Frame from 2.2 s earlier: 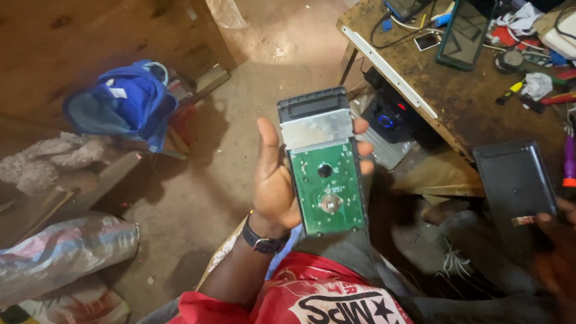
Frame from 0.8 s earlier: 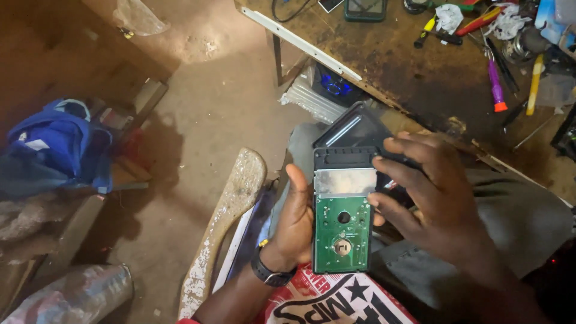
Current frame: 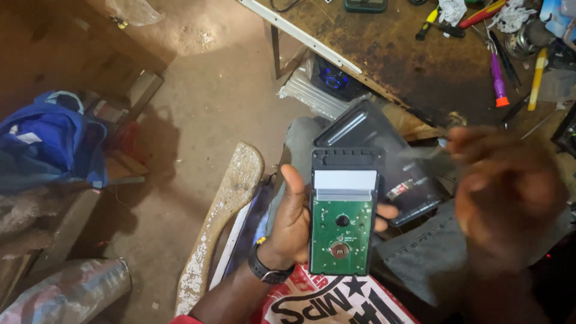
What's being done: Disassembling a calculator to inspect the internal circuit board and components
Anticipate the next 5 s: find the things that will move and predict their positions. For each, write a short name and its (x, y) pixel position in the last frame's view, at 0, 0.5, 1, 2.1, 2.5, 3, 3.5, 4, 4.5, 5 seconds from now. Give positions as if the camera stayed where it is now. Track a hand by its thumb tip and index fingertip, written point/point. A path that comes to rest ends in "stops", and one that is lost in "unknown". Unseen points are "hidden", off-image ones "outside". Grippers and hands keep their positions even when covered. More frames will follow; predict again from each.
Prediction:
thin rectangular metal plate: (425, 157) (451, 145) (434, 147) (359, 192) (395, 172) (358, 186) (351, 188) stops
left hand: (285, 171)/(378, 186) (282, 174)/(378, 194) (279, 173)/(376, 193) (279, 169)/(372, 179) (284, 169)/(367, 179) (305, 171)/(372, 181) (313, 176)/(372, 186) (316, 180)/(369, 188) (316, 181)/(366, 182) (315, 179)/(365, 178)
right hand: (477, 179)/(477, 171) (486, 163)/(497, 154) (469, 160)/(481, 152) (389, 203)/(395, 199) (423, 176)/(437, 179) (386, 184)/(390, 178) (373, 181)/(380, 174) (369, 182)/(382, 175) (368, 185)/(385, 175) (369, 185)/(381, 179)

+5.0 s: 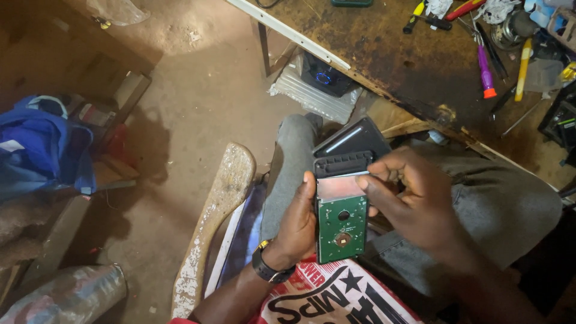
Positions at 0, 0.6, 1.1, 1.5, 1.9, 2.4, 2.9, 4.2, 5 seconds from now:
calculator body with green circuit board: (343, 208) (340, 208) (340, 209) (344, 210) (342, 211) (339, 212) (333, 208) (322, 199) (311, 190)
thin rectangular metal plate: (342, 186) (353, 223) (355, 226) (352, 193) (343, 189) (337, 188) (331, 184) (318, 171) (303, 161)
left hand: (307, 176)/(357, 173) (305, 184)/(348, 181) (304, 181)/(346, 177) (309, 178)/(363, 177) (308, 179)/(364, 183) (334, 192)/(353, 195) (333, 185)/(355, 195) (262, 165)/(348, 168) (248, 162)/(329, 152)
right hand: (361, 181)/(373, 174) (375, 214)/(351, 181) (381, 219)/(355, 202) (382, 187)/(369, 179) (364, 183)/(382, 172) (360, 183)/(373, 180) (364, 190)/(367, 170) (387, 165)/(378, 152) (413, 157)/(409, 143)

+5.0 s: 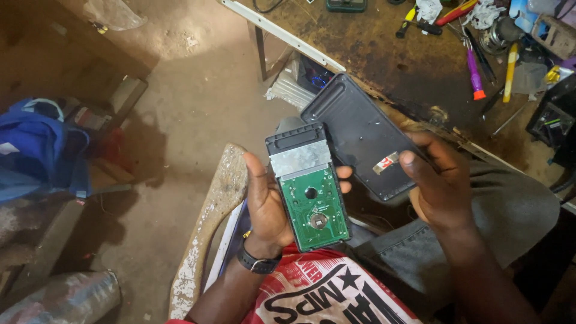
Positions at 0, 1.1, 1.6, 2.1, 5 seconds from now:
calculator body with green circuit board: (309, 187) (290, 188) (267, 185) (238, 181) hidden
black calculator back cover: (364, 137) (307, 165) (271, 176) (226, 194) hidden
left hand: (248, 160)/(326, 150) (240, 161)/(284, 131) (214, 179)/(290, 128) (192, 198)/(271, 142) unknown
right hand: (407, 155)/(403, 142) (325, 230)/(324, 176) (293, 237)/(290, 187) (297, 267)/(292, 198) unknown

